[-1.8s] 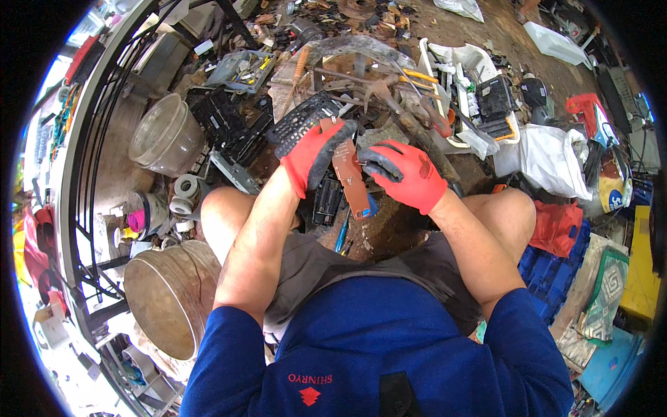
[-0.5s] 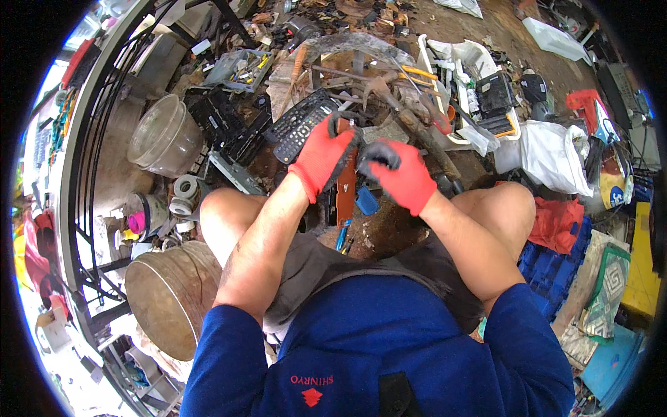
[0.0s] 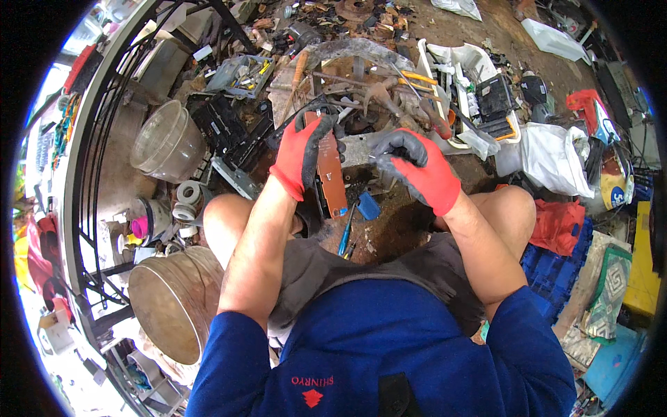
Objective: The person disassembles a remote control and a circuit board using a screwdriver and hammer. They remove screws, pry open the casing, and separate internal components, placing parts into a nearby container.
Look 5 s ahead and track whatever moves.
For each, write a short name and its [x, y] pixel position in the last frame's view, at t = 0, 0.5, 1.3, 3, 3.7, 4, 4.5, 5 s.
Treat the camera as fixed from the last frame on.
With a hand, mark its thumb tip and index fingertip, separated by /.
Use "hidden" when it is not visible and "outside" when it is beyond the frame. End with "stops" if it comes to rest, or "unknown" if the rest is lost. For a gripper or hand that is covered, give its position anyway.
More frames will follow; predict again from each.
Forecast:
brown and green circuit board: [328, 167] [335, 173] [350, 164] [300, 158] [310, 159] [321, 145] [297, 192] [339, 182]
black remote control casing half: [317, 179] [323, 184] [342, 170] hidden hidden hidden hidden [326, 191]
small metal battery contact: hidden [371, 145] hidden [586, 338] [515, 388] hidden hidden hidden
left hand: [326, 120]/[328, 125] [331, 126]/[345, 136] [326, 111]/[337, 115] [311, 119]/[320, 110] [348, 121]/[350, 119] [364, 119]/[364, 120] [332, 131]/[334, 137] [332, 136]/[343, 143]
right hand: [384, 165]/[377, 153] [389, 148]/[379, 143] [345, 98]/[335, 92] [575, 343]/[578, 336] [526, 402]/[528, 401] [537, 415]/[536, 414] [531, 382]/[534, 381] [406, 219]/[414, 181]

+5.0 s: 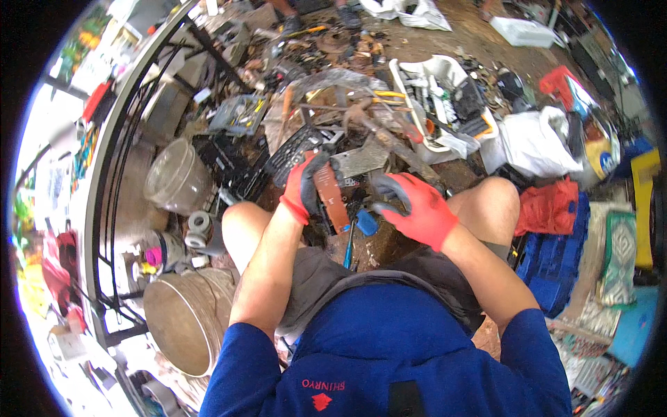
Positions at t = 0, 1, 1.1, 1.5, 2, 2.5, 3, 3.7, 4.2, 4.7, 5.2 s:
brown and green circuit board: [329, 194] [340, 211] [342, 211] [343, 213] [330, 197] [331, 189] [316, 199] [308, 198] [318, 218] [354, 206] [342, 208]
black remote control casing half: [319, 202] [332, 221] [333, 221] [336, 219] [319, 203] [320, 194] hidden hidden hidden [341, 211] [333, 213]
left hand: [319, 155]/[329, 160] [347, 193]/[351, 182] [347, 191]/[351, 181] [346, 178]/[346, 173] [327, 157]/[337, 161] [329, 150]/[342, 141] [325, 165]/[330, 149] [322, 164]/[329, 158] [327, 196]/[333, 190] [365, 190]/[371, 169] [351, 194]/[353, 156]
right hand: [386, 212]/[388, 179] [350, 204]/[347, 189] [352, 202]/[349, 188] [350, 202]/[346, 187] [362, 185]/[357, 173] [427, 175]/[424, 156] [539, 275]/[545, 269] [571, 402]/[568, 409] [567, 361]/[571, 360] [387, 190]/[387, 160] [362, 188]/[360, 163]

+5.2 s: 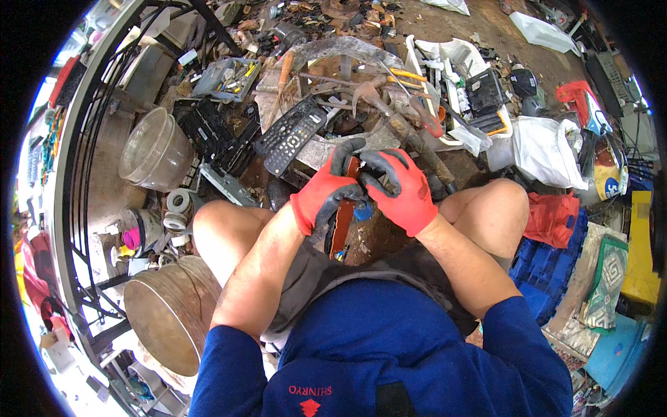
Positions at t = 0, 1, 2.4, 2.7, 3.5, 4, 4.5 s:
brown and green circuit board: [345, 206] [358, 200] [359, 203] [359, 197] [314, 177] [300, 180] [328, 192]
black remote control casing half: [335, 212] [347, 205] [345, 205] [346, 194] hidden hidden [312, 198]
left hand: [358, 192]/[362, 144] [372, 188]/[379, 167] [371, 193]/[382, 179] [364, 188]/[375, 174] [347, 141]/[354, 142] [359, 139]/[364, 138] [326, 177]/[340, 165]
right hand: [370, 185]/[372, 156] [385, 173]/[384, 155] [388, 164]/[382, 158] [410, 147]/[401, 152] [541, 407]/[542, 406] [533, 397]/[533, 396] [543, 332]/[549, 323]

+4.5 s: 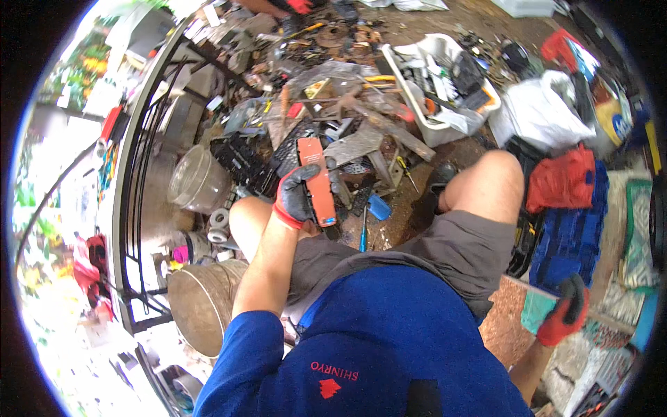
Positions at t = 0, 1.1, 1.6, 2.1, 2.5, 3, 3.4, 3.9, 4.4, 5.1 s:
brown and green circuit board: [317, 181] [300, 188] [302, 194] [303, 190] [305, 188] [311, 188] [313, 187] [317, 174] [316, 169] [244, 218]
black remote control casing half: [305, 188] [257, 200] [262, 205] [262, 204] [266, 202] [275, 203] [274, 202] [276, 197] [274, 195] [261, 172]
left hand: [311, 169]/[323, 160] [247, 179]/[258, 169] [250, 179]/[261, 172] [249, 179]/[259, 170] [251, 180]/[262, 174] [258, 180]/[267, 172] [255, 177]/[268, 175] [268, 178]/[269, 175] [257, 178]/[267, 170] [249, 165]/[259, 152]
right hand: [571, 294]/[576, 282] [308, 222]/[295, 198] [304, 224]/[285, 209] [308, 222]/[290, 207] [311, 225]/[295, 209] [321, 218]/[306, 208] [319, 214]/[310, 208] [317, 194]/[307, 194] [316, 193]/[311, 189] [232, 238]/[230, 226]

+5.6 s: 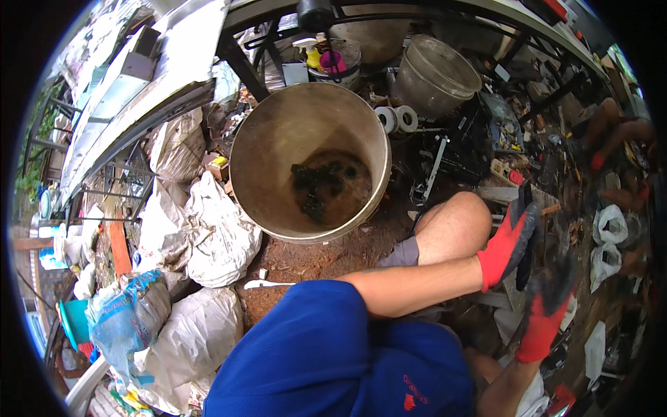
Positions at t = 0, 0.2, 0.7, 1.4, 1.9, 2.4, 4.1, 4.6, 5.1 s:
brown and green circuit board: [311, 191] [311, 191] hidden hidden hidden [553, 254] [522, 312] [521, 328] [519, 329]
black remote control casing half: [524, 235] [521, 251] [533, 289] [510, 300] hidden hidden hidden hidden hidden
left hand: [531, 231]/[529, 211] [532, 268]/[522, 233] [308, 161]/[306, 157] [316, 161]/[315, 153] [318, 147]/[319, 133] [486, 159]/[492, 128] [521, 287]/[511, 302] [529, 301]/[516, 322] [522, 304]/[515, 320]
right hand: [537, 287]/[561, 260] [507, 305]/[527, 275] [508, 318]/[526, 290] [513, 327]/[492, 307] [478, 298]/[468, 296] [499, 328]/[506, 307] [487, 322]/[505, 314] [503, 323]/[510, 317] [503, 322]/[507, 315]

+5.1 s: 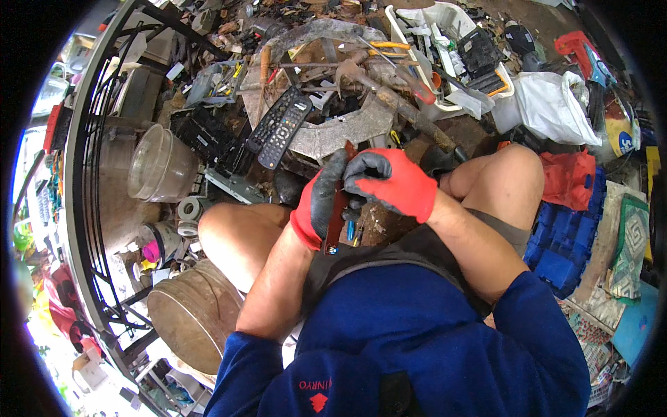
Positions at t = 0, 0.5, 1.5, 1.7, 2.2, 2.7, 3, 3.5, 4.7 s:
brown and green circuit board: [339, 200] [328, 186] [318, 187] [314, 184] [334, 178] [334, 193] [337, 185] [347, 188] [340, 198]
left hand: [339, 151]/[366, 161] [326, 148]/[350, 150] [313, 142]/[338, 143] [303, 148]/[320, 138] [308, 142]/[343, 133] [335, 149]/[354, 162] [344, 165]/[353, 152] [359, 162]/[360, 150] [348, 175]/[350, 161]
right hand: [354, 191]/[349, 179] [346, 204]/[345, 192] [361, 172]/[355, 155] [362, 164]/[354, 144] [355, 203]/[352, 172] [352, 208]/[348, 186] [359, 193]/[353, 174] [364, 186]/[361, 179] [363, 209]/[355, 198]

